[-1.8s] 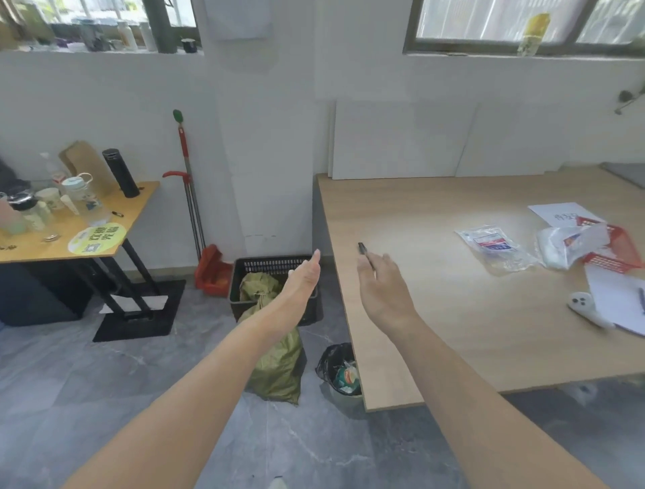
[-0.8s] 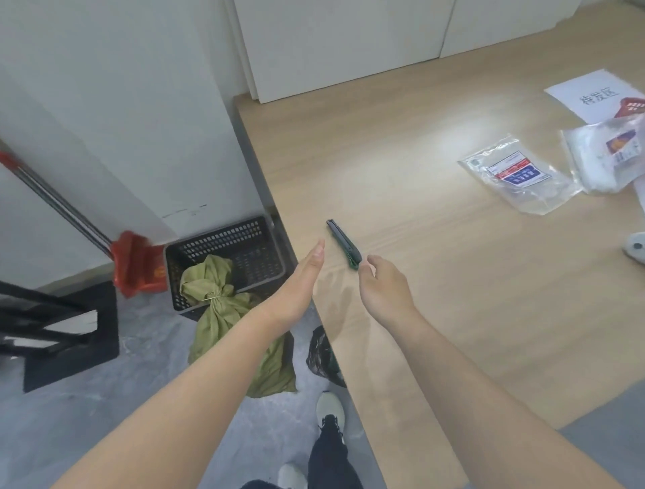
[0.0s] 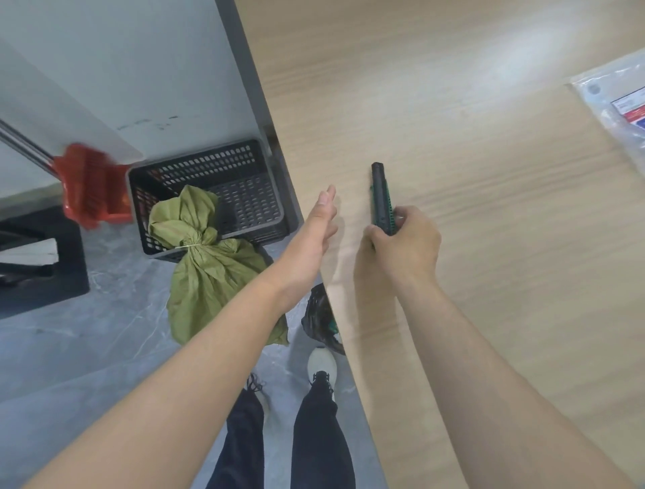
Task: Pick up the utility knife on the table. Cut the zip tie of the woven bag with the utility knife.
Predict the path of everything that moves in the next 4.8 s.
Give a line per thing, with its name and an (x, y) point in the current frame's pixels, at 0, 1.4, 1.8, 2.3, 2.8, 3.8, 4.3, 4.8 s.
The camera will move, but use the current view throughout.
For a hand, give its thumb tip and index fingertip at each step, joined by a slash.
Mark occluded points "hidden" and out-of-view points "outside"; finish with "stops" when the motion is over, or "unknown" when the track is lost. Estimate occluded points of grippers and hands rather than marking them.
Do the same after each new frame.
green and black utility knife: (382, 202) (106, 260) (152, 278) (192, 266) (201, 261) (199, 275) stops
green woven bag: (217, 274) (217, 274) (217, 274) (217, 274) (217, 274) (217, 274) (217, 274) (234, 282)
left hand: (323, 194)/(329, 186) outside/(28, 226) (89, 267)/(109, 269) (167, 259)/(170, 248) (190, 253)/(190, 251) (186, 257)/(183, 259) (186, 257)/(182, 259) (193, 259)/(195, 255)
right hand: (373, 227)/(389, 213) (103, 256)/(136, 278) (154, 275)/(171, 290) (193, 265)/(203, 272) (209, 261)/(204, 264) (200, 278)/(201, 266) (203, 274)/(214, 268) (205, 275)/(214, 273)

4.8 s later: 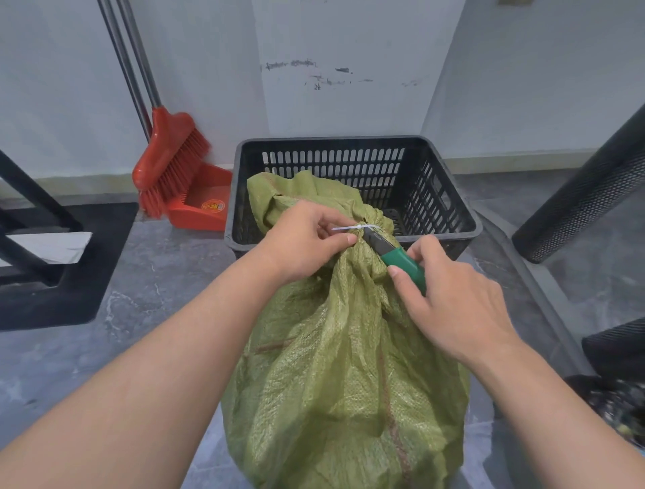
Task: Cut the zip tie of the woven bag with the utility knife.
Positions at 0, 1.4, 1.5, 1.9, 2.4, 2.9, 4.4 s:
green and black utility knife: (397, 259) (432, 257) (432, 256) (428, 251) (450, 236) (464, 226) (523, 341)
green woven bag: (345, 348) (355, 352) (355, 352) (355, 358) (354, 364) (356, 367) (397, 337)
white zip tie: (355, 228) (373, 219) (372, 219) (388, 211) (380, 230) (362, 225) hidden
left hand: (354, 236)/(359, 231) (388, 237)/(388, 215) (381, 231)/(385, 225) (372, 226)/(361, 250) (384, 242)/(394, 223) (360, 211)/(353, 213) (498, 323)/(497, 328)
right hand: (393, 264)/(413, 266) (411, 266)/(437, 260) (414, 265)/(439, 259) (406, 249)/(436, 260) (434, 223)/(442, 248) (433, 234)/(429, 238) (499, 347)/(500, 347)

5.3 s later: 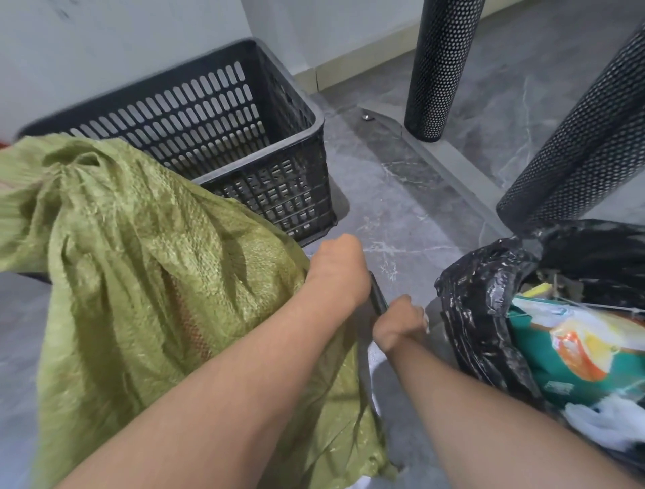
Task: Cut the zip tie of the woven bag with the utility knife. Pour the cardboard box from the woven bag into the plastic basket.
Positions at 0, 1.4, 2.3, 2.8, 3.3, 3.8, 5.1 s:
green and black utility knife: (378, 300) hidden (384, 319) stops
green woven bag: (171, 302) (171, 302) (171, 302) (171, 302) (192, 373) outside outside
left hand: (353, 272)/(353, 269) outside (351, 70)/(371, 144) outside (147, 320)/(167, 320) outside outside
right hand: (396, 319)/(401, 306) outside (453, 139)/(423, 133) (87, 188)/(140, 220) (216, 331)/(215, 283) outside outside

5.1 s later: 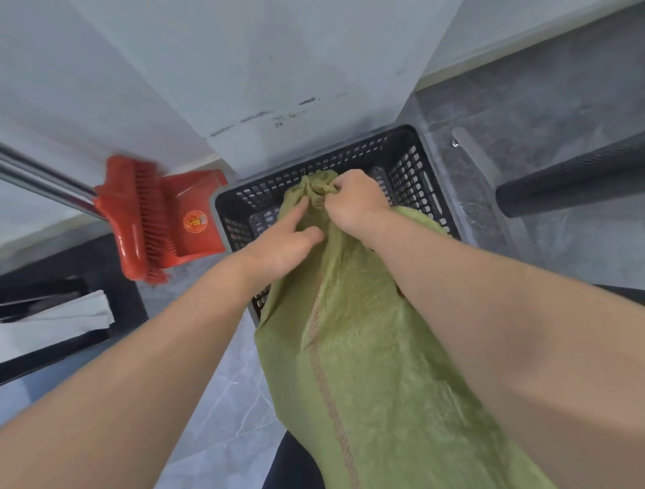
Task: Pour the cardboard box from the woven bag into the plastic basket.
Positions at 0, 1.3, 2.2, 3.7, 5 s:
green woven bag: (373, 353) (350, 258) (332, 244) (390, 279) hidden
left hand: (326, 239)/(314, 194) (255, 202)/(274, 234) (361, 336)/(301, 332) (240, 357)/(231, 413) unknown
right hand: (333, 199)/(333, 207) (352, 163)/(360, 187) (313, 184)/(341, 132) outside/(571, 46) unknown

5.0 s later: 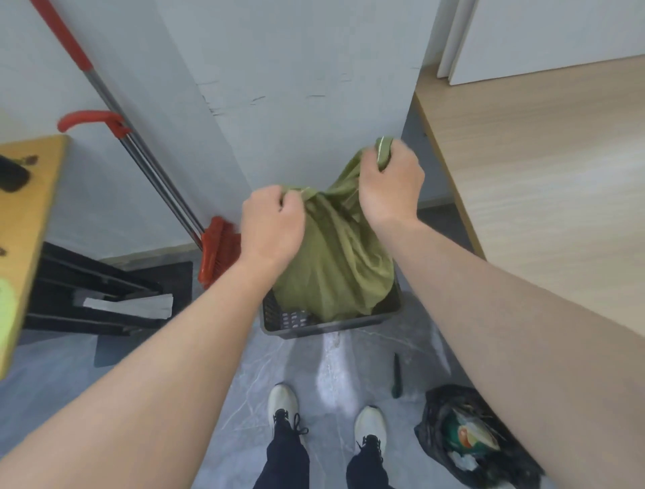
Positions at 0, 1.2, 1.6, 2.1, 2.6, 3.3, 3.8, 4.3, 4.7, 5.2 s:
green woven bag: (333, 252) (393, 157) (422, 103) hidden hidden hidden hidden hidden hidden hidden
left hand: (284, 196)/(281, 219) outside unknown
right hand: (372, 151)/(375, 171) outside unknown

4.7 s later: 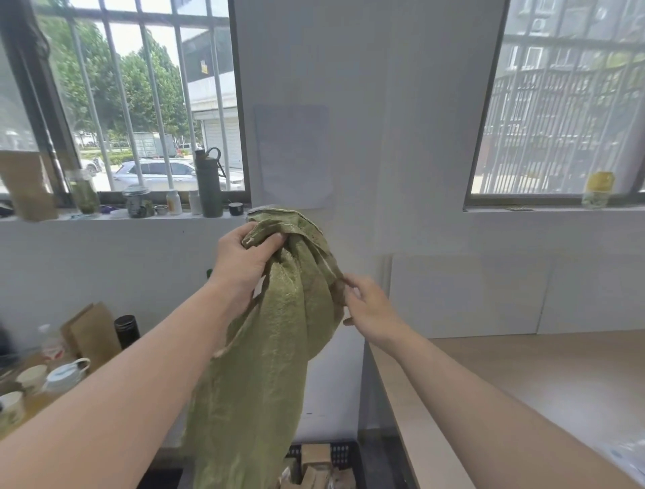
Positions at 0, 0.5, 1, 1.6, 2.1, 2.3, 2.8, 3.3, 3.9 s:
green woven bag: (267, 348) (299, 343) (304, 336) (320, 342) (319, 351) (320, 357) (321, 374) (323, 373) (354, 375)
left hand: (283, 237)/(281, 229) (265, 262)/(249, 241) (278, 238)/(287, 238) (294, 255)/(286, 244) (332, 313)/(324, 271) (327, 302)/(331, 283) (322, 287)/(334, 290) (333, 337)/(329, 279) (343, 311)/(343, 284)
right hand: (342, 284)/(333, 295) (376, 240)/(395, 247) (391, 240)/(363, 241) (341, 261)/(358, 267) (332, 260)/(348, 284) (341, 253)/(353, 284) (356, 311)/(357, 273) (350, 281)/(351, 285) (370, 289)/(373, 283)

